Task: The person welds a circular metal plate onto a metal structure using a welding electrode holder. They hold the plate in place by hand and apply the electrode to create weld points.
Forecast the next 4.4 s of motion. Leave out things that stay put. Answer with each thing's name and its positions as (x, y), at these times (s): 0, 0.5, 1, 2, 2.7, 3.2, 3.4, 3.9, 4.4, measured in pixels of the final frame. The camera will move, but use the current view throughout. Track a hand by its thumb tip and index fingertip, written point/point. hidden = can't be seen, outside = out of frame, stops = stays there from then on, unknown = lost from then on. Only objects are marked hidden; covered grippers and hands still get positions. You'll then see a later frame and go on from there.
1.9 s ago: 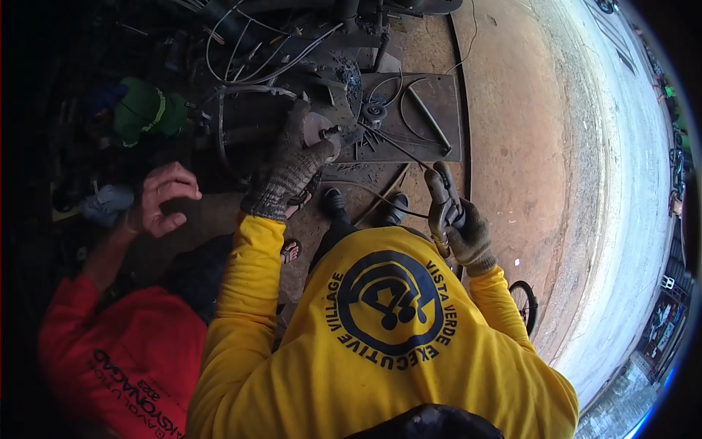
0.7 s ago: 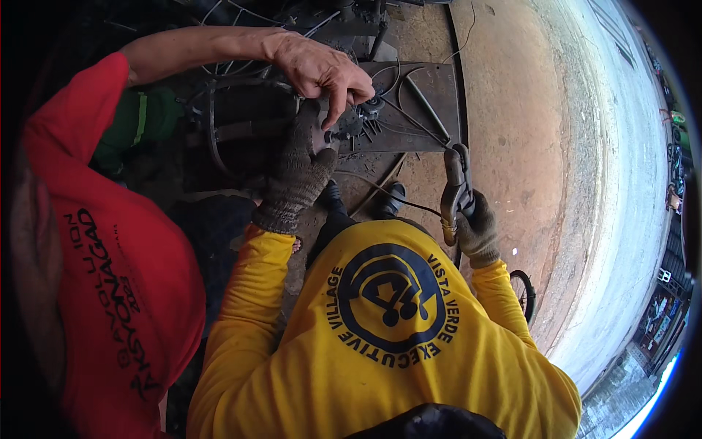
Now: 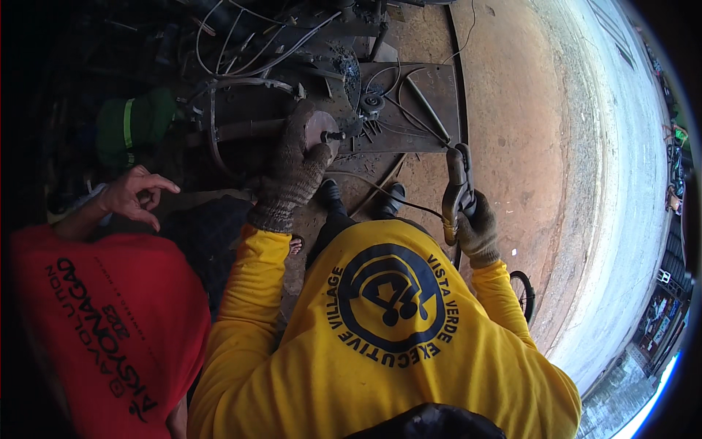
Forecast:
welding electrode holder with rod: (458, 191) (453, 191) (455, 194) (427, 192) (421, 196) (423, 198) (422, 199) (427, 198) (439, 195)
left hand: (321, 149)/(310, 105) (308, 135)/(305, 107) (310, 134)/(302, 108) (321, 167)/(298, 111) (326, 170)/(299, 116) (331, 165)/(300, 114) (331, 166)/(302, 117) (330, 167)/(300, 118) (331, 166)/(317, 135)
right hand: (452, 213)/(463, 190) (448, 213)/(459, 189) (449, 215)/(460, 192) (427, 223)/(435, 191) (422, 228)/(433, 194) (423, 229)/(434, 195) (423, 229)/(435, 195) (427, 227)/(438, 194) (435, 224)/(447, 194)

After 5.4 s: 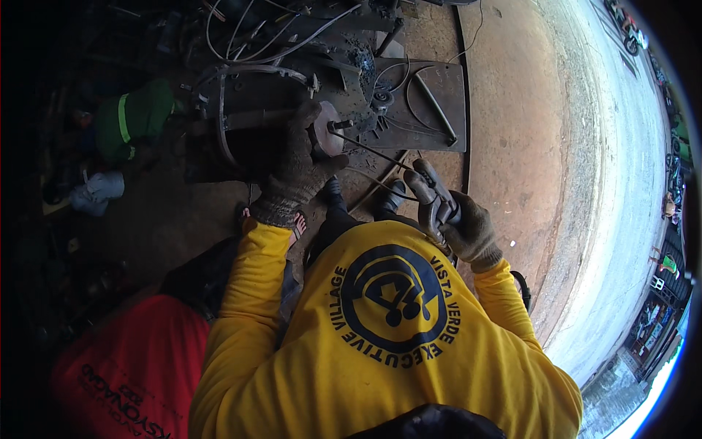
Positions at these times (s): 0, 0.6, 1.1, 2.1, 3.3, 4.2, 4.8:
round metal plate with center bolt: (328, 127) (327, 128) (328, 128) (324, 130) (344, 117) stops
welding electrode holder with rod: (433, 198) (430, 197) (427, 198) (426, 197) (435, 194) (433, 197) (429, 115)
left hand: (345, 160)/(316, 108) (341, 159)/(315, 108) (344, 162)/(314, 109) (338, 162)/(310, 109) (363, 148)/(324, 95) stops
right hand: (433, 228)/(445, 193) (431, 226)/(441, 193) (429, 227)/(440, 194) (427, 227)/(438, 194) (438, 224)/(448, 191) (438, 226)/(448, 196) (439, 146)/(444, 136)

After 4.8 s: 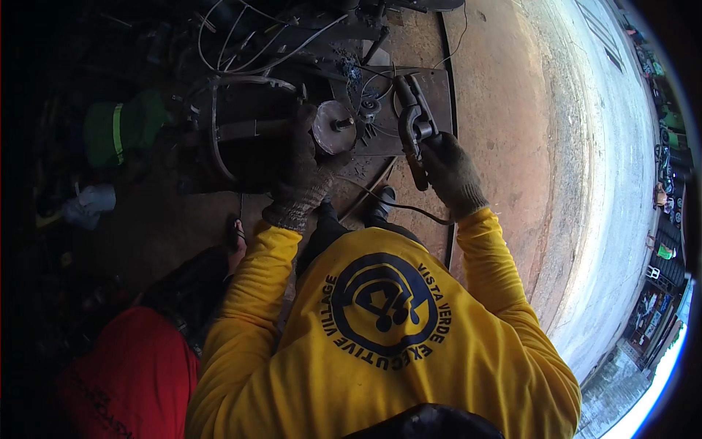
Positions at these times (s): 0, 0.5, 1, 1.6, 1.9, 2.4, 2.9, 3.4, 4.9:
welding electrode holder with rod: (416, 123) (439, 131) (431, 204) (425, 200) (431, 203) (428, 203) (423, 203) stops
right hand: (426, 152)/(431, 143) (439, 159)/(444, 147) (435, 235)/(444, 202) (432, 230)/(439, 202) (435, 230)/(443, 201) (431, 234)/(441, 201) (427, 233)/(436, 201) stops

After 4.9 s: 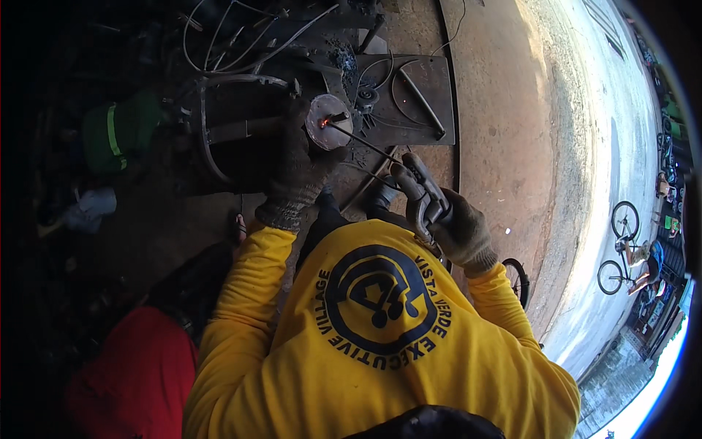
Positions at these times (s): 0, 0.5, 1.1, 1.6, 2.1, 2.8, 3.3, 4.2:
left hand: (348, 152)/(309, 99) (336, 154)/(310, 114) (348, 148)/(312, 102) stops

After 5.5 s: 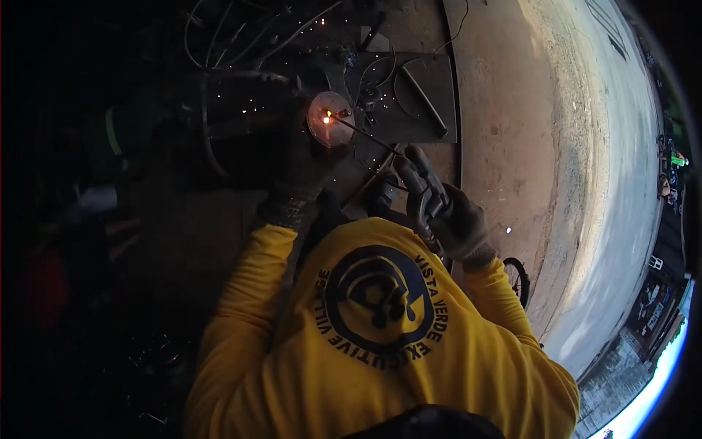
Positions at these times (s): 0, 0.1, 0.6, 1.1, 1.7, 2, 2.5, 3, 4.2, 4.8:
round metal plate with center bolt: (330, 120) (331, 118) (330, 119) (329, 119) (330, 119) (330, 119) (330, 118) (316, 152) hidden (310, 177)
welding electrode holder with rod: (423, 187) (420, 188) (419, 187) (427, 187) (418, 188) (417, 186) (431, 183) (421, 213) (402, 234) (402, 240)
left hand: (346, 141)/(312, 102) (351, 147)/(313, 100) (352, 148)/(310, 95) (346, 151)/(309, 104) (352, 149)/(308, 96) (352, 149)/(308, 97) (351, 148)/(310, 96) (332, 176)/(297, 135) (315, 206)/(293, 179) (327, 199)/(296, 155)
right hand: (427, 219)/(439, 184) (425, 221)/(436, 186) (423, 221)/(433, 186) (428, 219)/(438, 185) (424, 222)/(434, 187) (423, 222)/(432, 186) (431, 213)/(430, 192) (415, 249)/(429, 213) (405, 261)/(411, 233) (406, 274)/(417, 239)

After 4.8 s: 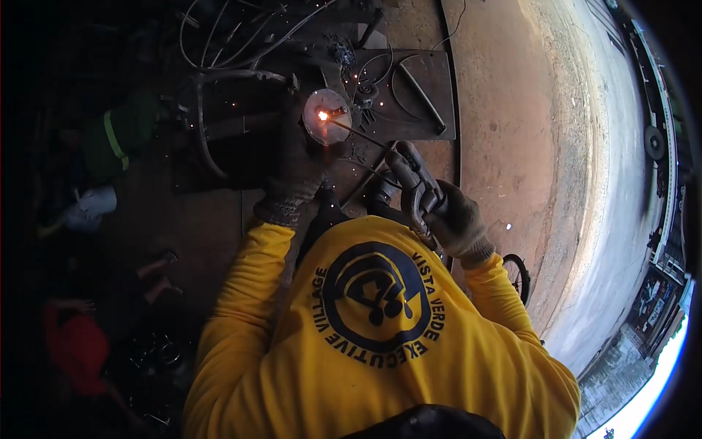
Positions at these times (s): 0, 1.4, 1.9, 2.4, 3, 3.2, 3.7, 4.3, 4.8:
welding electrode holder with rod: (417, 183) (429, 179) (435, 185) (423, 181) (420, 181) (419, 181) (414, 180) stops
left hand: (344, 137)/(314, 98) (350, 143)/(313, 96) (326, 132)/(306, 82) (325, 131)/(302, 80) (315, 130)/(300, 80) (311, 126)/(298, 80) (313, 127)/(294, 85) (306, 127)/(299, 83) (305, 130)/(296, 86)
right hand: (423, 218)/(432, 183) (428, 211)/(440, 177) (434, 217)/(446, 185) (429, 217)/(436, 182) (426, 216)/(433, 181) (425, 218)/(433, 182) (423, 216)/(429, 180) (421, 220)/(429, 184) (417, 217)/(424, 180)

